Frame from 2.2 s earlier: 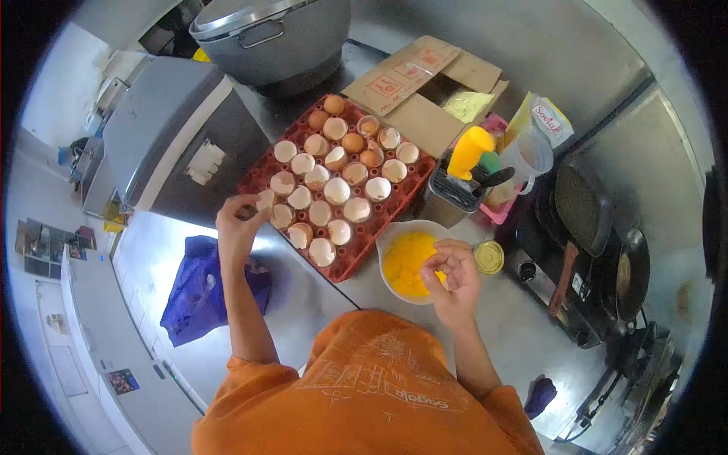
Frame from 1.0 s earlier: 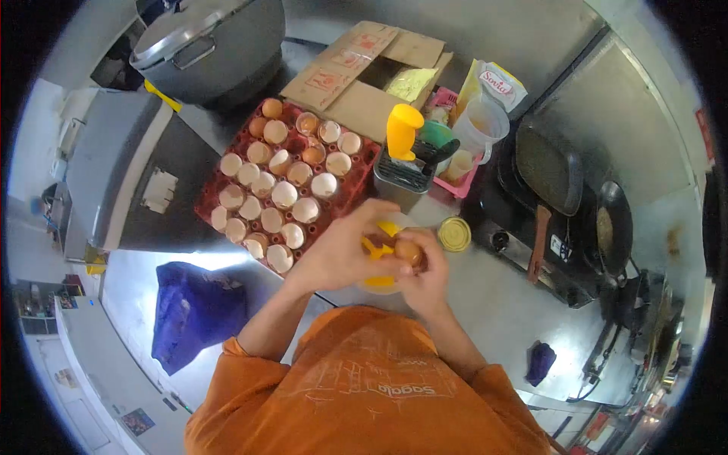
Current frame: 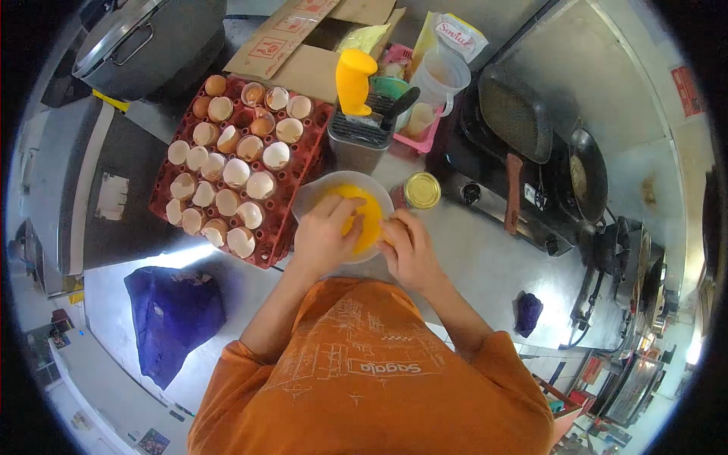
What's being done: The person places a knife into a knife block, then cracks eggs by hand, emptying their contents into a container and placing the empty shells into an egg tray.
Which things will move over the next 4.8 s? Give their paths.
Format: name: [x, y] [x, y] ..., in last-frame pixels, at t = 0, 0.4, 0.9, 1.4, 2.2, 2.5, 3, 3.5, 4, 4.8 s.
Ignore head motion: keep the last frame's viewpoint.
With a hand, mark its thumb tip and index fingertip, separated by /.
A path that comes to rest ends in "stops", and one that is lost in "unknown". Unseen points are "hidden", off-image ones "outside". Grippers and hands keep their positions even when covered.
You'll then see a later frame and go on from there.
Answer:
brown egg: [387, 235] [387, 228] [357, 214] [357, 215] [335, 210] [237, 148] [241, 118] stops
brown egg: [215, 85] [215, 85] [215, 85] [215, 85] [215, 85] [215, 85] [215, 84] [217, 64] [400, 205] [390, 231]
left hand: [356, 220]/[360, 203] [356, 220]/[361, 203] [349, 234]/[352, 206] [339, 232]/[345, 208] [345, 227]/[332, 202] [261, 157]/[248, 138] [221, 80]/[209, 75] [221, 70]/[210, 51] [361, 219]/[351, 167] [363, 224]/[366, 208]
right hand: [375, 244]/[380, 221] [376, 242]/[380, 220] [361, 230]/[362, 199] [374, 228]/[371, 210] [349, 230]/[362, 199] [334, 213]/[342, 189] [363, 210]/[369, 194] [362, 216]/[372, 195] [405, 204]/[398, 190] [378, 246]/[380, 224]

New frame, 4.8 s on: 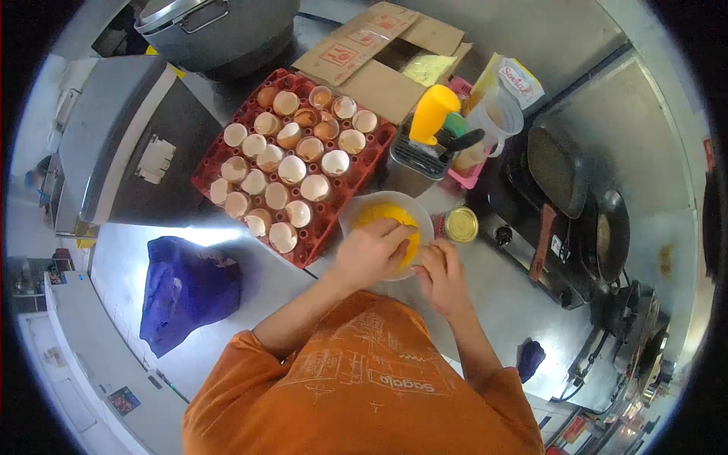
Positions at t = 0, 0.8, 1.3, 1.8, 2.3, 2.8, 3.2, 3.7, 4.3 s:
brown egg: [425, 257] [404, 239] [402, 230] [398, 223] [291, 76] [300, 84] stops
brown egg: [267, 97] [267, 97] [267, 97] [267, 97] [268, 95] [269, 94] [255, 78] [433, 238] [423, 256]
left hand: [404, 246]/[411, 232] [390, 253]/[398, 225] [376, 245]/[389, 232] [400, 240]/[389, 208] [293, 79]/[280, 67] [277, 88]/[263, 86] [259, 74]/[243, 64] [411, 243]/[411, 199] [398, 238]/[404, 224]
right hand: [411, 269]/[419, 249] [401, 250]/[407, 220] [421, 250]/[411, 232] [391, 253]/[410, 224] [409, 239]/[425, 220] [413, 241]/[426, 225] [412, 244]/[423, 229] [410, 241]/[425, 220] [406, 267]/[415, 250]

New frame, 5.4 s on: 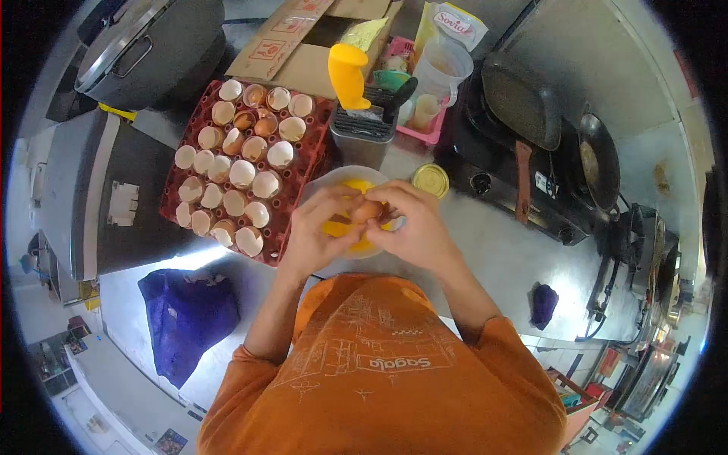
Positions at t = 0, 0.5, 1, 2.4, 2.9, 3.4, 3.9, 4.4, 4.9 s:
red egg tray with empty shells: [245, 169] [245, 169] [245, 169] [245, 169] [245, 169] [245, 169] [245, 169] [228, 175] [169, 200]
brown egg: [365, 212] [361, 215] [362, 203] [187, 102] [181, 120] [180, 143] [205, 113] hidden hidden
left hand: [361, 229]/[358, 200] [348, 229]/[350, 203] [336, 220]/[352, 207] [195, 104]/[182, 93] [188, 110]/[178, 106] [172, 142]/[170, 138] [167, 127]/[164, 132] [196, 237]/[203, 218] [136, 268]/[121, 270]
right hand: [369, 227]/[368, 197] [375, 223]/[370, 206] [384, 220]/[371, 199] [364, 215]/[365, 190] [382, 211]/[383, 188] [366, 216]/[366, 196] [303, 204]/[304, 172] [251, 88]/[282, 83] [149, 121]/[203, 85]

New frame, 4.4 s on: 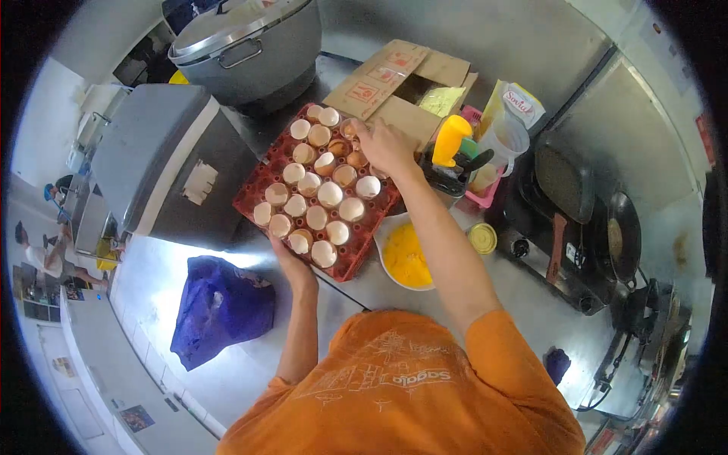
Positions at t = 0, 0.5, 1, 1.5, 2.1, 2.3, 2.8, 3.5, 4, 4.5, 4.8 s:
red egg tray with empty shells: [316, 191] [271, 193] [360, 305] [503, 351] [526, 330] stops
brown egg: hidden hidden hidden [346, 252] [346, 252] [342, 254] [398, 256] [453, 276] [445, 272] [434, 255] [424, 250]
left hand: [269, 236]/[275, 223] [199, 244]/[178, 241] [214, 342]/[227, 307] [471, 331]/[472, 320] [403, 318]/[403, 306] [319, 287]/[319, 281] [317, 274]/[313, 258] [423, 251]/[429, 239] [423, 249]/[428, 235] [428, 267]/[438, 243] [423, 260]/[426, 235]
right hand: [356, 124]/[377, 126] [313, 119]/[338, 108] [464, 335]/[475, 271] [546, 384]/[549, 373] [484, 341]/[495, 325] [352, 277]/[344, 255] [402, 264]/[400, 241] [439, 282]/[446, 263] [438, 279]/[446, 258] [437, 263]/[443, 233] [433, 258]/[438, 233]

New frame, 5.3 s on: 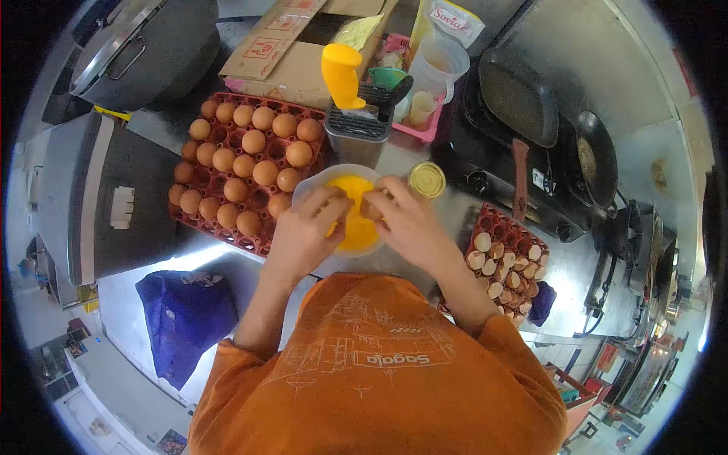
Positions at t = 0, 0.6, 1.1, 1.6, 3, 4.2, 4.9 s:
brown egg: [358, 209] [402, 220] hidden hidden hidden hidden hidden
brown egg: [279, 205] [279, 205] [279, 205] [275, 201] [368, 219] [357, 207] [371, 212]
left hand: [335, 226]/[346, 204] [382, 246]/[382, 204] [248, 204]/[241, 189] [222, 232]/[213, 221] [356, 239]/[361, 209] [334, 231]/[339, 204] [362, 233]/[360, 197]
right hand: [378, 222]/[371, 201] [394, 247]/[411, 211] [478, 243]/[493, 225] [269, 217]/[274, 211] [365, 237]/[363, 195] [369, 223]/[361, 195] [367, 230]/[386, 197]

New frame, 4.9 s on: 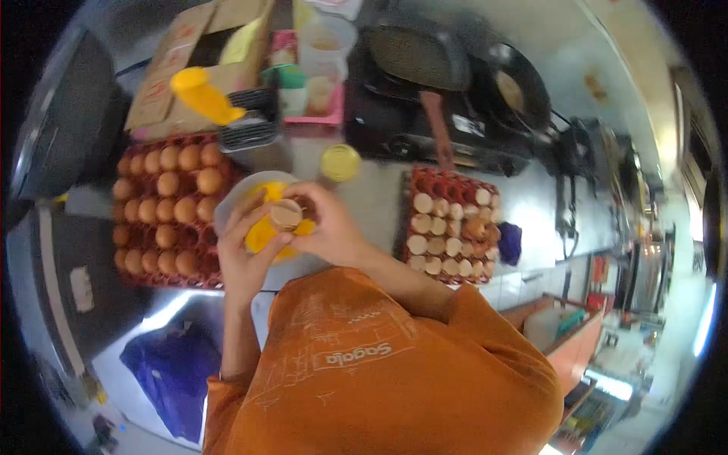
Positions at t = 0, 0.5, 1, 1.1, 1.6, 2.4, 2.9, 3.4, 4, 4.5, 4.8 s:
brown egg: [187, 263] [187, 263] [187, 264] [186, 265] [292, 206] [312, 214] [301, 212] [266, 219] [257, 216] stops
left hand: [283, 237]/[270, 203] [266, 232]/[260, 211] [187, 282]/[181, 260] [187, 280]/[179, 260] [242, 236]/[226, 209] [263, 228]/[260, 214] [263, 229]/[258, 212] [269, 240]/[256, 211] [261, 234]/[245, 204] [267, 235]/[249, 205] [265, 229]/[248, 202]
right hand: [285, 233]/[293, 195] [456, 205]/[477, 189] [334, 219]/[333, 192] [309, 225]/[303, 196] [276, 227]/[275, 195] [299, 235]/[295, 212] [295, 234]/[288, 206] [272, 233]/[254, 204] [263, 226]/[258, 197] [262, 225]/[257, 200] [260, 221]/[255, 200]

